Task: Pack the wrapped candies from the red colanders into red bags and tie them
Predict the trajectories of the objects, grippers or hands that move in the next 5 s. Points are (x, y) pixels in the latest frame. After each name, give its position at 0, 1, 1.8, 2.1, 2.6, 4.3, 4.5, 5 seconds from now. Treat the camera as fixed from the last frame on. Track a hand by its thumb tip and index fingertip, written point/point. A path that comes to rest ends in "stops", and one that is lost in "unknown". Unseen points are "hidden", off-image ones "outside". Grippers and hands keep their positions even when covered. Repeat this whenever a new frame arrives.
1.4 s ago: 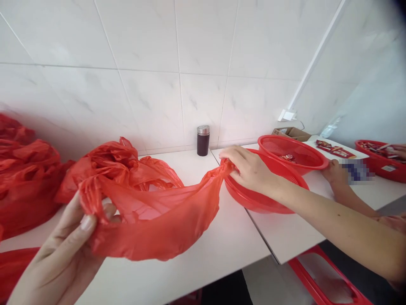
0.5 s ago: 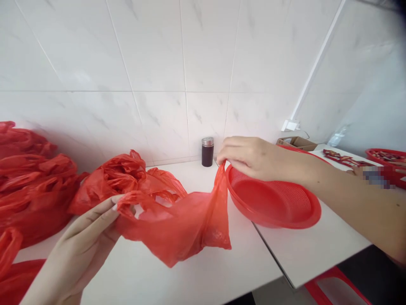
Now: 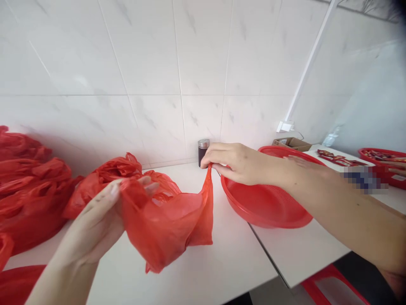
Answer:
red plastic bag: (170, 225) (169, 228) (172, 236) (168, 240) (178, 227) (181, 221) (181, 221) (102, 268)
left hand: (127, 181)/(142, 175) (167, 211)/(173, 211) (142, 250)/(150, 252) (154, 231)/(160, 225) (164, 218)/(168, 216) (139, 249)/(130, 244) (173, 235)/(169, 223) (89, 261)/(90, 253)
right hand: (217, 163)/(203, 171) (177, 187)/(168, 183) (192, 193)/(194, 201) (178, 214)/(180, 213) (190, 202)/(192, 204) (199, 194)/(196, 199) (197, 197)/(194, 203) (191, 199)/(193, 198)

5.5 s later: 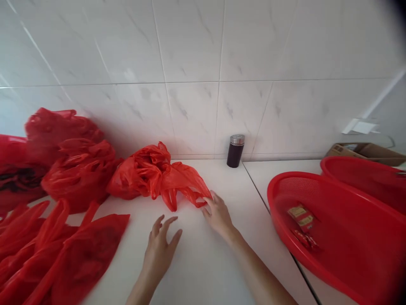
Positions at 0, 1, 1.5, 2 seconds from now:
red plastic bag: (185, 183) (223, 202) (227, 263) (195, 271)
left hand: (177, 228)/(175, 219) (188, 216)/(184, 218) (185, 237)/(169, 245) (152, 262)/(150, 240)
right hand: (205, 209)/(201, 202) (267, 204)/(262, 191) (286, 238)/(276, 222) (254, 300)/(227, 264)

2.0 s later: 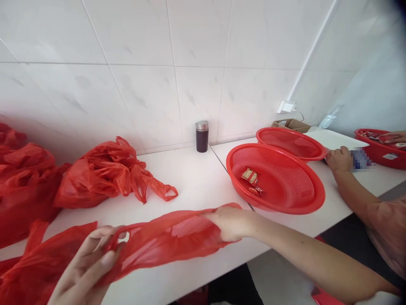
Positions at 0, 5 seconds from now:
red plastic bag: (174, 237) (178, 211)
left hand: (132, 246)/(126, 231) (140, 168)/(153, 158)
right hand: (224, 241)/(204, 227) (176, 168)/(164, 164)

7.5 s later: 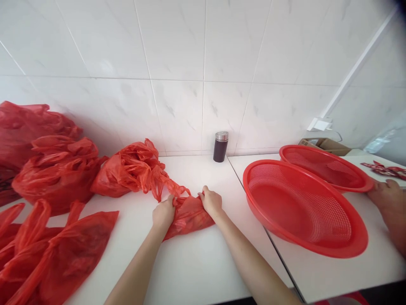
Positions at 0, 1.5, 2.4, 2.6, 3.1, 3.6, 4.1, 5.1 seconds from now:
red plastic bag: (188, 215) (175, 233) (86, 255) stops
red plastic bag: (165, 184) (165, 184) (165, 184) (165, 184) (167, 200) (197, 202) (196, 235) (197, 235)
left hand: (173, 201)/(174, 202) (173, 213)/(176, 213) (131, 251)/(129, 241) (145, 247)/(146, 237) (166, 201)/(157, 194) (166, 199)/(159, 192) unknown
right hand: (201, 194)/(203, 194) (193, 198)/(191, 202) (184, 211)/(185, 215) (185, 209)/(182, 210) (189, 227)/(186, 227) (232, 216)/(232, 218) (245, 213)/(244, 210) (220, 252)/(208, 236)

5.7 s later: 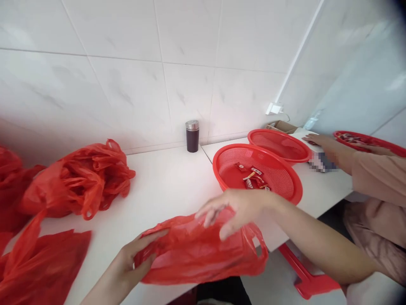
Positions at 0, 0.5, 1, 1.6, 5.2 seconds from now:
red plastic bag: (200, 250) (202, 233) (200, 233) (194, 228) (139, 253)
handful of red wrapped candies: (255, 180) (249, 180) (237, 166) (206, 226) hidden
left hand: (157, 250)/(168, 226) (165, 243)/(163, 217) (166, 242)/(164, 218) (177, 243)/(168, 217) unknown
right hand: (222, 224)/(200, 207) (246, 191)/(242, 170) (238, 173)/(232, 167) (211, 233)/(205, 224) (188, 177)/(159, 167)

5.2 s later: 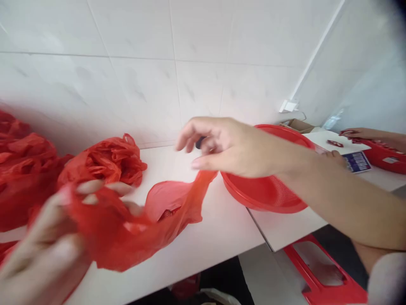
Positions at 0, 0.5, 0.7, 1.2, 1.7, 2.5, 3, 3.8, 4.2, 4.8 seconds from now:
red plastic bag: (149, 227) (165, 227) (170, 227) (178, 228) (160, 229) (170, 215) (173, 208) (174, 199) (177, 200) (169, 197)
red plastic colander: (270, 182) (268, 178) (272, 184) (251, 169) stops
right hand: (193, 165)/(169, 155) (258, 218)/(243, 199) (257, 221)/(239, 209) (193, 189)/(185, 180) (169, 191)/(156, 179) (191, 176)/(192, 185) (183, 183)/(185, 183) (189, 175)/(190, 174) (189, 176)/(189, 176) (190, 169)/(192, 175)

